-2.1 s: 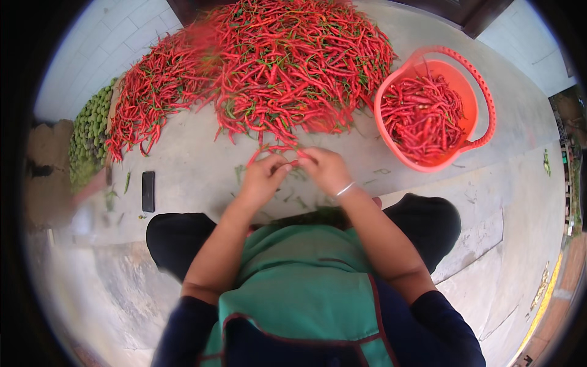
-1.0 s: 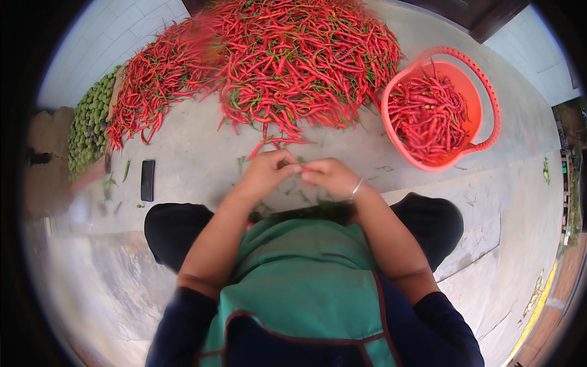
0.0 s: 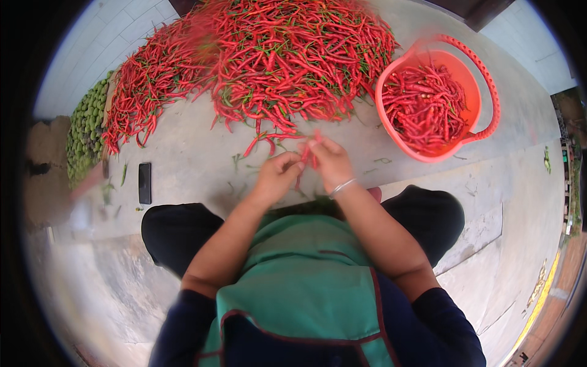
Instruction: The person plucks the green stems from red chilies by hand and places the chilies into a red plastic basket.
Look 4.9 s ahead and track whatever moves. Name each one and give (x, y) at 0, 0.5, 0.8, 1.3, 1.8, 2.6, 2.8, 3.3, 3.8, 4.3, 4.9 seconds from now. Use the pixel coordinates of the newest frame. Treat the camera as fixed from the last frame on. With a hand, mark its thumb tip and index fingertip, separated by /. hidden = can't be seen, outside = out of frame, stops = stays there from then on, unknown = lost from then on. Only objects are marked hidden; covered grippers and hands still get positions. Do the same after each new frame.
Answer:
bunch of red chilies: (311, 153) (308, 157) (316, 166) (289, 153) (333, 143) (305, 141) (319, 141) (314, 145) (316, 141) (336, 132) (312, 150)
long red chili: (286, 137) (286, 137) (286, 137) (286, 137) (286, 137) (287, 133) (300, 138) hidden hidden hidden hidden
left hand: (302, 165)/(304, 166) (301, 178)/(301, 175) (280, 165)/(274, 155) (257, 150)/(257, 154) (282, 172)/(278, 163) (293, 162)/(289, 161) (297, 169)/(297, 165) (302, 173)/(306, 179) (307, 167)/(309, 178) (298, 161)/(302, 170) (267, 151)/(259, 141)
right hand: (311, 141)/(307, 139) (309, 152)/(305, 153) (319, 174)/(320, 174) (279, 157)/(279, 161) (320, 148)/(319, 144) (296, 146)/(294, 153) (313, 137)/(311, 146) (304, 145)/(305, 149) (306, 144)/(307, 146) (321, 132)/(321, 135) (301, 152)/(304, 153)

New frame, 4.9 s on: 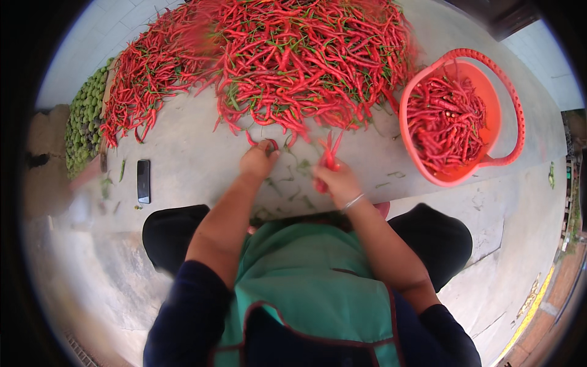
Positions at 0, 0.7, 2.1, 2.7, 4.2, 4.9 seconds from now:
curved red chili: (250, 139) (250, 139) (250, 139) (250, 139) (299, 181) hidden
small curved red chili: (273, 145) (278, 158) (291, 148) (324, 179) hidden hidden
left hand: (276, 155)/(267, 143) (310, 179)/(315, 176) (281, 163)/(280, 159) (316, 188)/(315, 185) (297, 168)/(296, 169) (295, 185)/(295, 182)
right hand: (315, 167)/(318, 168) (324, 165)/(322, 166) (312, 166)/(309, 166) (328, 170)/(324, 176) (312, 172)/(310, 173) (319, 175)/(321, 174)

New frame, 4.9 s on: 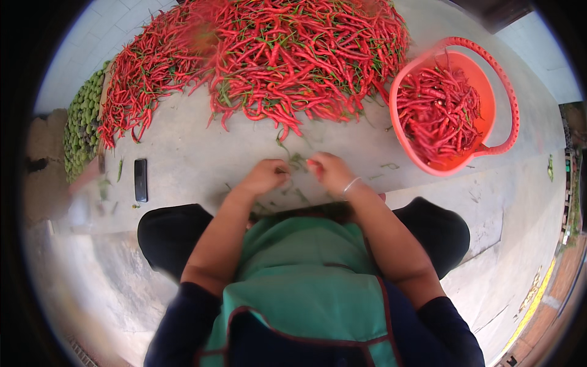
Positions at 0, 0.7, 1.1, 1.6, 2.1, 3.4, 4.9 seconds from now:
bunch of red chilies: (314, 166) (298, 142) (326, 159) (325, 133) (315, 147) (323, 155) (334, 166)
left hand: (288, 179)/(288, 176) (296, 159)/(296, 163) (313, 179)/(316, 172) (288, 111)/(284, 121) (305, 160)/(302, 161) (295, 154)/(295, 159) (310, 175)/(305, 171)
right hand: (310, 168)/(313, 167) (295, 143)/(297, 150) (326, 147)/(323, 156) (322, 143)/(322, 143) (302, 147)/(307, 147) (317, 157)/(315, 150) (324, 174)/(324, 167)

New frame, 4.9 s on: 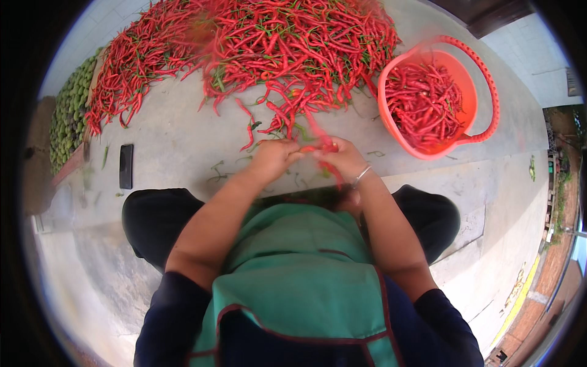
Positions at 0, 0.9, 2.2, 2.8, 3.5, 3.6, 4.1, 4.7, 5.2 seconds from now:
bunch of red chilies: hidden (311, 146) (293, 167) (305, 160) (308, 150) (310, 152) (323, 147) (333, 141) hidden
left hand: (301, 156)/(296, 152) (311, 164)/(304, 157) (287, 153)/(285, 151) (283, 169)/(275, 167) (300, 158)/(300, 168) (301, 165)/(301, 174) (281, 159)/(279, 151) (290, 162)/(291, 161) (267, 119)/(268, 104)
right hand: (315, 154)/(315, 148) (322, 149)/(322, 150) (286, 163)/(287, 169) (300, 158)/(305, 158) (303, 155)/(301, 154) (304, 156)/(303, 156) (316, 153)/(315, 151) (327, 142)/(330, 139) (340, 112)/(344, 102)

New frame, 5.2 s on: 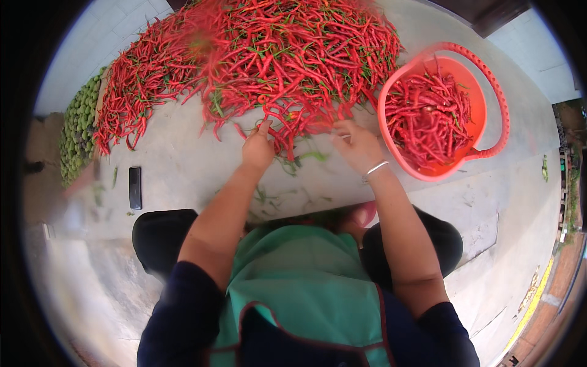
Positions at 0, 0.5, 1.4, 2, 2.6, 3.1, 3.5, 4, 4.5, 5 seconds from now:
straight red chili: (240, 131) (240, 131) (240, 131) (240, 131) (240, 131) (240, 131) (245, 137) (257, 156) hidden hidden
bunch of red chilies: hidden hidden (286, 151) (298, 159) (298, 164) (286, 159) (309, 169) (274, 161) (345, 161) hidden
left hand: (270, 141)/(271, 126) (266, 147)/(270, 132) (278, 150)/(274, 153) (281, 162)/(283, 155) (274, 175)/(267, 169) (279, 169)/(280, 169) (237, 132)/(240, 123) (252, 160)/(251, 155) (282, 184)/(276, 176) (282, 148)/(272, 148)
right hand: (342, 136)/(346, 125) (301, 145)/(298, 140) (287, 148)/(292, 145) (298, 161)/(299, 155) (294, 169)/(300, 163) (276, 160)/(281, 156) (301, 172)/(302, 169) (275, 161)/(270, 152) (340, 152)/(339, 151) (337, 145)/(341, 133)

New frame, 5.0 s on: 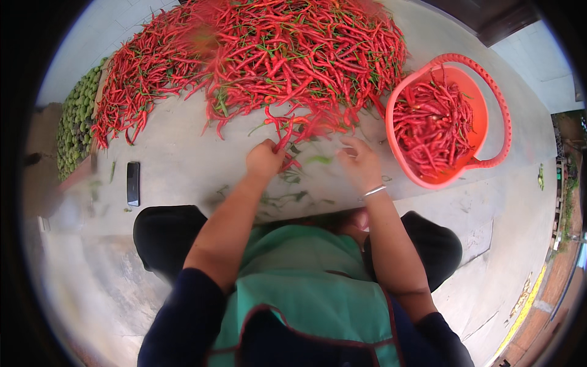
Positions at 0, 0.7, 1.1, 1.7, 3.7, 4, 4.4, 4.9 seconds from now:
bunch of red chilies: (283, 139) (297, 193) (323, 170) (323, 173) (303, 176) (300, 172) (325, 173) hidden
left hand: (282, 151)/(272, 151) (283, 170)/(289, 173) (292, 183)/(291, 185) (305, 205)/(305, 198) (292, 184)/(296, 193) (292, 184)/(292, 195) (320, 184)/(320, 195) (262, 159)/(253, 152)
right hand: (339, 149)/(343, 137) (290, 198)/(286, 208) (324, 156)/(321, 151) (319, 164)/(316, 163) (299, 168)/(287, 167) (292, 173)/(285, 168) (332, 168)/(332, 157) (331, 154)/(331, 142)

